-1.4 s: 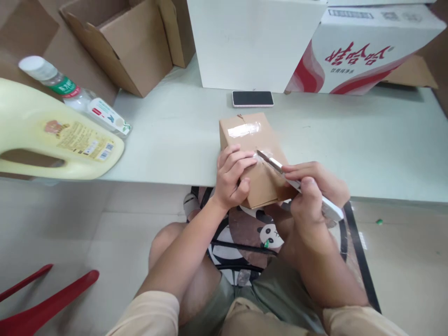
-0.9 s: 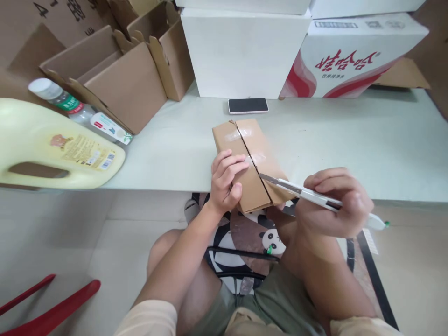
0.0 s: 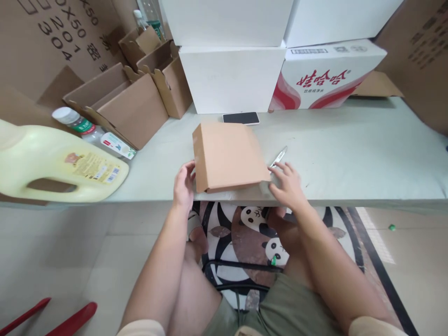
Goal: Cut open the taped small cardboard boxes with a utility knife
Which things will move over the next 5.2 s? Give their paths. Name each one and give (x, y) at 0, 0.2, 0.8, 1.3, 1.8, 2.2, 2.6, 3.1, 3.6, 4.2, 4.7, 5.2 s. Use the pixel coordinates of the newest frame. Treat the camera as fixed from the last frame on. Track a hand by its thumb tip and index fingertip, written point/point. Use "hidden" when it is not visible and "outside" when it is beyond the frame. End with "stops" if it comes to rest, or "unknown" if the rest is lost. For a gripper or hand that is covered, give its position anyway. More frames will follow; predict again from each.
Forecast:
white utility knife: (278, 158) (282, 157) (282, 157) (282, 157) (282, 157) (282, 157) (282, 157) (282, 157) (282, 157) (155, 148) (45, 125) (241, 157)
small brown cardboard box: (230, 157) (230, 157) (240, 159) (239, 176) (229, 174) (249, 163) (268, 140) outside (377, 93) stops
small brown cardboard box: (120, 107) (120, 107) (120, 107) (120, 107) (120, 107) (120, 107) (120, 107) (120, 107) (120, 107) (120, 107) (119, 113) (218, 146)
left hand: (186, 167)/(195, 164) (200, 171)/(193, 164) (206, 171)/(199, 164) (209, 177)/(203, 170) (197, 170)/(193, 170) (204, 177)/(210, 164) (192, 172)/(191, 159) (210, 173)/(210, 168) (218, 172)/(219, 171) (183, 174)/(187, 174) (181, 170)/(183, 174) (152, 168)/(160, 169)
right hand: (268, 185)/(265, 169) (257, 186)/(255, 170) (280, 169)/(276, 175) (292, 169)/(288, 176) (301, 166)/(290, 164) (280, 171)/(277, 164) (303, 168)/(298, 166) outside (285, 166)/(289, 159) (211, 151)/(209, 151) (121, 123)/(121, 120) (242, 150)/(244, 140)

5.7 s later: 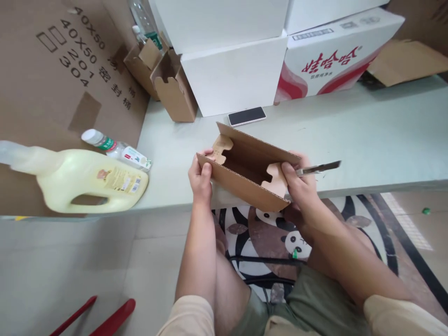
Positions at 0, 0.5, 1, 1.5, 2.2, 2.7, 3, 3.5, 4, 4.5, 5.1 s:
white utility knife: (314, 170) (336, 179) (281, 165) (265, 160) (281, 163) (315, 161) (322, 161) (316, 155) (306, 155) (301, 159) (297, 165)
small brown cardboard box: (249, 170) (250, 192) (220, 135) (227, 124) (234, 130) (226, 142) (231, 138) (249, 141) (241, 144) (244, 148) (251, 156)
left hand: (206, 162)/(213, 156) (220, 167)/(223, 162) (189, 164)/(197, 165) (228, 177)/(209, 150) (214, 159)/(210, 151) (191, 169)/(205, 155) (196, 161)/(214, 158) (223, 172)/(227, 171) (220, 167)/(213, 156) (219, 168)/(222, 160) (231, 168)/(220, 154)
right hand: (281, 162)/(280, 156) (284, 192)/(270, 196) (263, 175)/(258, 156) (252, 172)/(241, 160) (263, 169)/(254, 157) (284, 172)/(270, 146) (286, 172)/(271, 146) (296, 152)/(282, 138) (278, 161)/(271, 140) (276, 166)/(267, 146) (273, 181)/(257, 175)

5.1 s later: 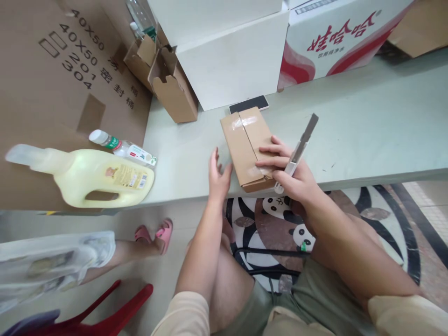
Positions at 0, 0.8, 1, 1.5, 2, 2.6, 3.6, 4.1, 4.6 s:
white utility knife: (297, 154) (314, 142) (336, 178) (289, 211) (370, 244) (307, 145) stops
small brown cardboard box: (251, 147) (253, 154) (255, 153) (254, 152) (254, 152) (233, 151) (255, 145) (256, 170) (253, 141)
left hand: (231, 161)/(220, 147) (244, 171)/(251, 156) (245, 169)/(251, 153) (243, 170)/(252, 154) (245, 170)/(252, 154) (185, 168)/(209, 158) (210, 168)/(217, 165) (209, 164)/(209, 166) (221, 168)/(222, 159)
right hand: (273, 172)/(256, 167) (310, 154)/(308, 136) (298, 175)/(303, 174) (275, 198)/(277, 208) (319, 205)/(319, 219) (276, 181)/(273, 167) (298, 153)/(295, 158) (325, 142)/(323, 158) (295, 148)/(293, 146)

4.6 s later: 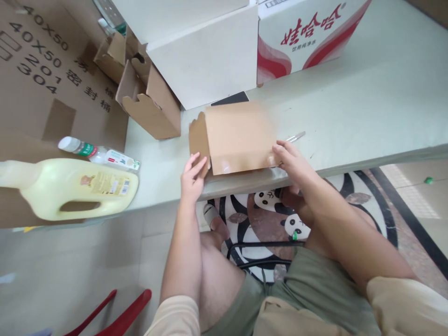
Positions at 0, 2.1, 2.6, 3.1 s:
small brown cardboard box: (234, 139) (427, 52) outside (374, 4)
left hand: (204, 169)/(205, 159) (212, 166)/(215, 165) (222, 165)/(224, 166) (211, 168)/(216, 166)
right hand: (272, 144)/(272, 142) (403, 65)/(396, 71) outside (319, 102)/(315, 123)

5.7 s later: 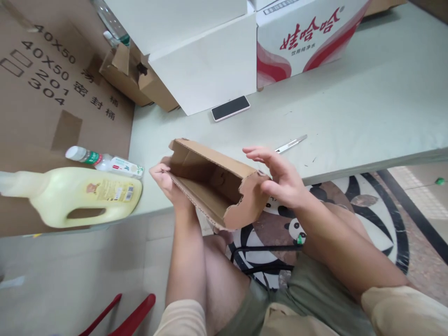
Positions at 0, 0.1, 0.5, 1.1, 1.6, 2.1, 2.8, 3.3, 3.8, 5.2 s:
white utility knife: (290, 145) (290, 145) (290, 145) (290, 145) (290, 145) (290, 145) (290, 145) (278, 144) (262, 193) (295, 164)
small brown cardboard box: (214, 184) (217, 179) (230, 176) (243, 176) (241, 173) (222, 142) (214, 160) (221, 157) (219, 154) (211, 157)
right hand: (259, 185)/(244, 160) (255, 174)/(247, 158) (263, 165)/(261, 155) (260, 154)/(265, 149) (292, 152)/(271, 157) (248, 183)/(236, 157) (271, 156)/(266, 145) (279, 147)/(279, 143) (273, 192)/(260, 185) (287, 167)/(285, 172)

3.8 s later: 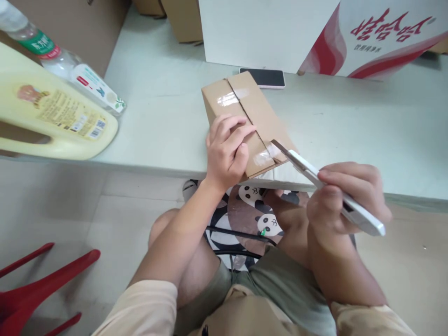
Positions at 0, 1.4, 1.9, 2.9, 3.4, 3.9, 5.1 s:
white utility knife: (329, 189) (333, 168) (300, 138) hidden hidden hidden (287, 145)
small brown cardboard box: (246, 124) (243, 121) (226, 120) (237, 130) (227, 148) (247, 140) outside
left hand: (245, 141)/(255, 132) (221, 145)/(236, 128) (187, 127)/(200, 124) (214, 139)/(205, 131) (203, 133)/(198, 136) (214, 153)/(221, 142) (222, 142)/(225, 145)
right hand: (329, 192)/(309, 178) (325, 169)/(309, 173) (275, 164)/(273, 150) (318, 142)/(302, 150) (339, 143)/(323, 144) (298, 146)/(292, 149) (441, 115)/(396, 144)

